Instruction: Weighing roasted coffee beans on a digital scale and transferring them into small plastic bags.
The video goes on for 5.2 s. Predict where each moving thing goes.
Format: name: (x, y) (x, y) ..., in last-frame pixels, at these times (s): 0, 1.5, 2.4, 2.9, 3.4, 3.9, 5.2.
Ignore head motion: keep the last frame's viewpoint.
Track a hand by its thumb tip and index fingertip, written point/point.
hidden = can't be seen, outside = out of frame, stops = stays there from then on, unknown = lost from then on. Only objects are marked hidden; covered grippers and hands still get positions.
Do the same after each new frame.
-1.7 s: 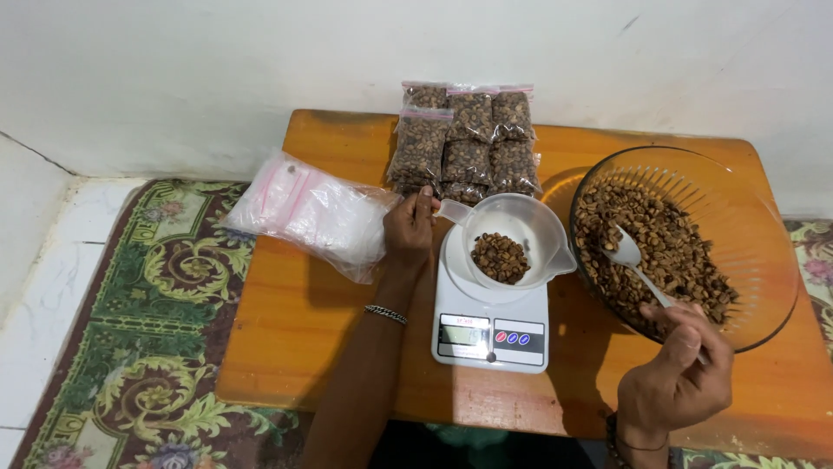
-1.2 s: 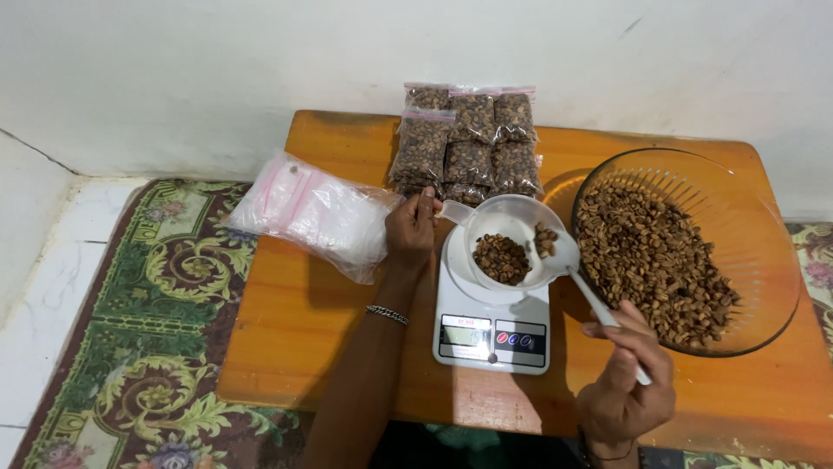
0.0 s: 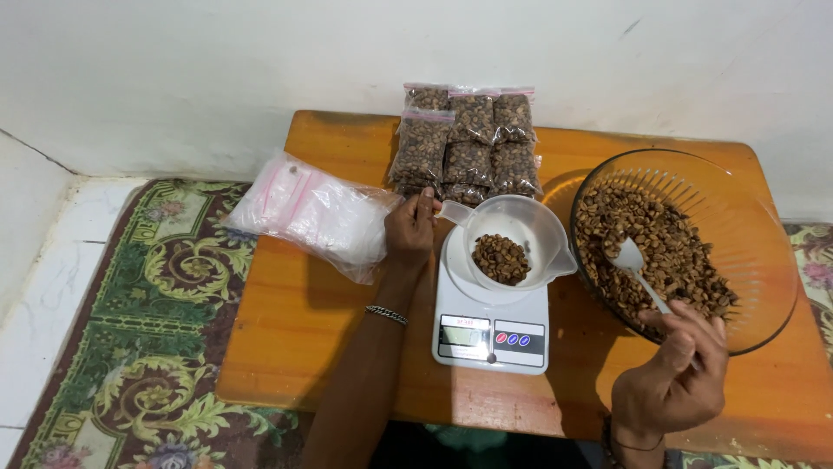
metal spoon: (644, 283) (675, 277) (665, 280) (639, 279) (623, 283) (631, 279) (587, 275)
right hand: (693, 330)/(671, 321) (668, 308)/(658, 299) (680, 319)/(652, 313) (697, 320)/(668, 312) (687, 350)/(664, 334) (668, 338)/(647, 324) (611, 330)/(587, 320)

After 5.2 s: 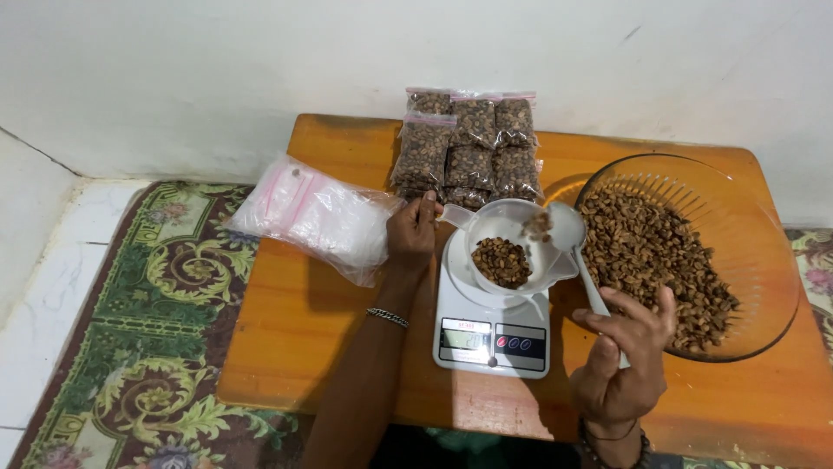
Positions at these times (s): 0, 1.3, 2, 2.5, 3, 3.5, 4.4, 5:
metal spoon: (587, 278) (596, 288) (668, 275) (645, 281) (621, 293) (625, 290) (643, 280) (588, 290)
right hand: (611, 332)/(588, 322) (651, 355)/(629, 338) (691, 325)/(668, 311) (697, 332)/(674, 319) (698, 379)/(672, 351) (667, 376)/(640, 345) (700, 349)/(676, 325) (625, 352)/(608, 333)

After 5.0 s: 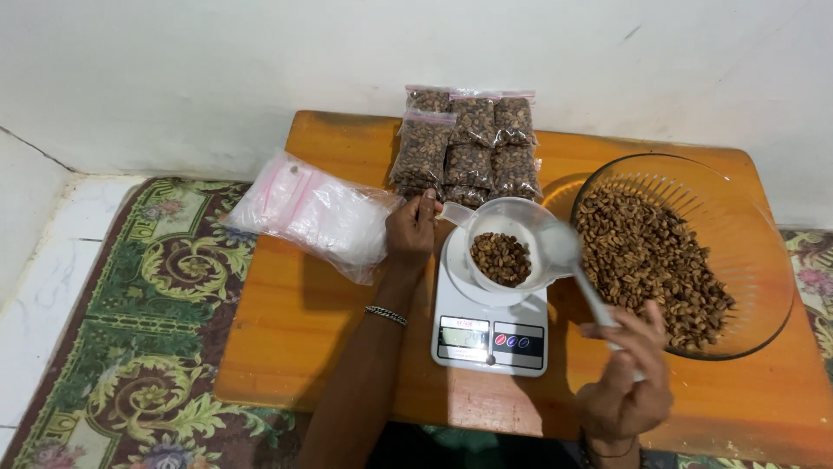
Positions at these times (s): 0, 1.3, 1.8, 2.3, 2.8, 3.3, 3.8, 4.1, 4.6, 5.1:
metal spoon: (587, 289) (594, 283) (646, 275) (647, 278) (563, 294) (659, 280) (648, 286) (630, 285) (637, 282) (630, 300)
right hand: (624, 351)/(606, 332) (639, 342)/(619, 324) (668, 308)/(652, 301) (721, 345)/(691, 324) (604, 364)/(583, 353) (684, 314)/(666, 307) (714, 352)/(683, 335) (703, 379)/(684, 353) (687, 356)/(674, 339) (666, 352)/(642, 340)

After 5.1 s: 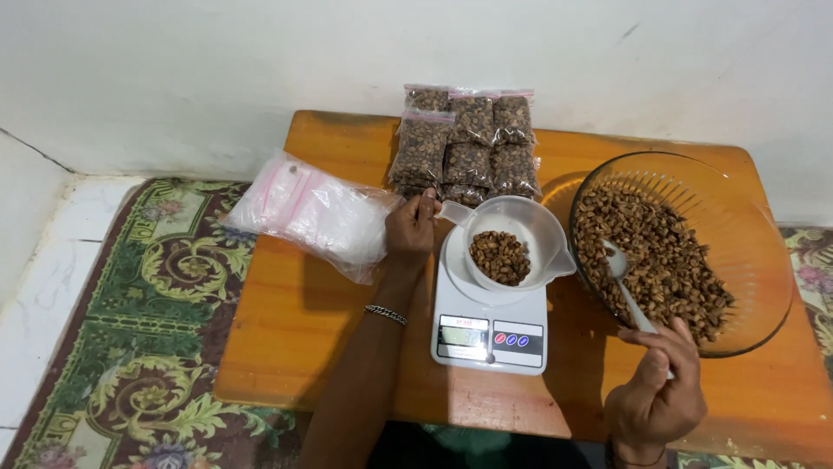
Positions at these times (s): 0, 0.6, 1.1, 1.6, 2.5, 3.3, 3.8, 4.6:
metal spoon: (629, 298) (642, 281) (609, 275) (630, 289) (620, 284) (648, 281) (607, 290) (641, 289)
right hand: (665, 350)/(641, 338) (715, 360)/(689, 336) (645, 345)/(630, 322) (685, 339)/(654, 323) (666, 348)/(644, 325) (728, 349)/(697, 329) (648, 363)/(625, 339) (703, 346)/(674, 333)

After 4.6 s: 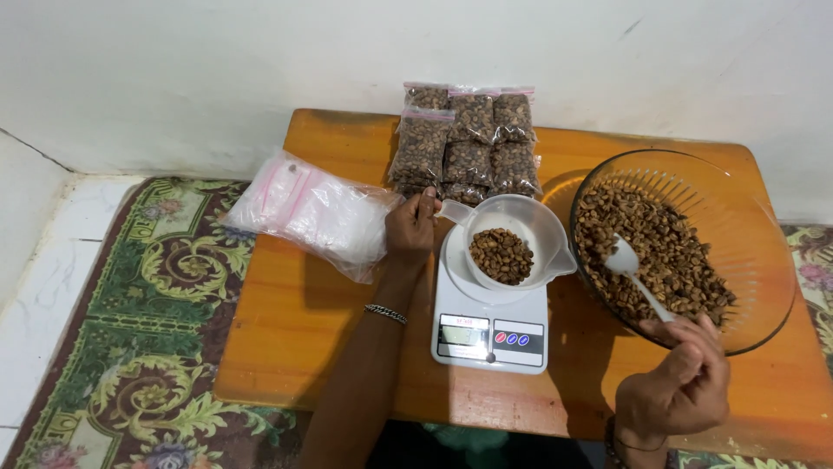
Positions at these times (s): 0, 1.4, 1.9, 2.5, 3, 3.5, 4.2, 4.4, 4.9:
metal spoon: (642, 287) (633, 289) (626, 280) (657, 279) (639, 284) (619, 286) (663, 277) (632, 286) (636, 280)
right hand: (703, 343)/(675, 330) (689, 335)/(664, 325) (691, 358)/(669, 334) (693, 342)/(677, 319) (691, 332)/(662, 319) (688, 364)/(661, 341) (692, 323)/(668, 310) (674, 322)/(649, 316) (709, 362)/(681, 341)

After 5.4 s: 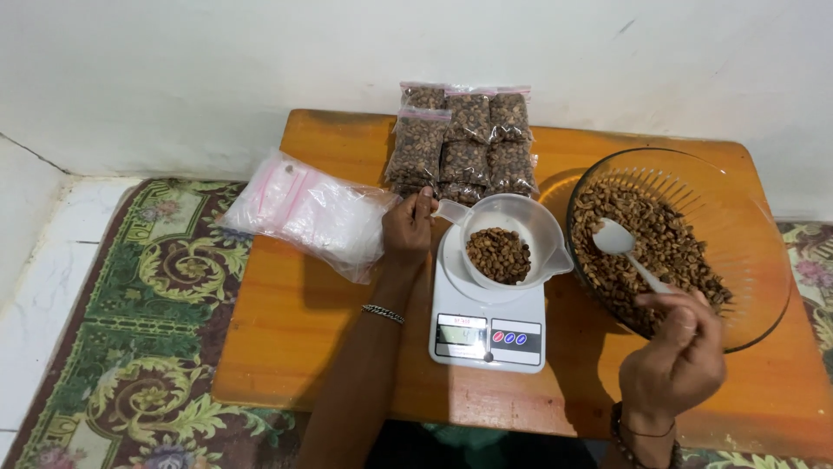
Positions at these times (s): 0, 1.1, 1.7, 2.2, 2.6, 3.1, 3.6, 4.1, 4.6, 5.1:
metal spoon: (638, 266) (648, 272) (708, 234) (672, 209) (626, 248) (706, 256) (715, 257) (656, 255) stops
left hand: (427, 195)/(438, 211) (428, 195)/(438, 211) (428, 195)/(439, 210) (428, 193)/(439, 210) (427, 193)/(437, 211) (426, 194)/(437, 210) (426, 193)/(437, 210) (426, 194)/(434, 207) (391, 203)/(396, 202) (367, 226)/(376, 220)
right hand: (691, 307)/(662, 297) (724, 332)/(692, 319) (738, 235)/(730, 235) (696, 204)/(699, 205) (662, 282)/(650, 262) (716, 251)/(723, 253) (810, 271)/(770, 274) (651, 257)/(656, 248) stops

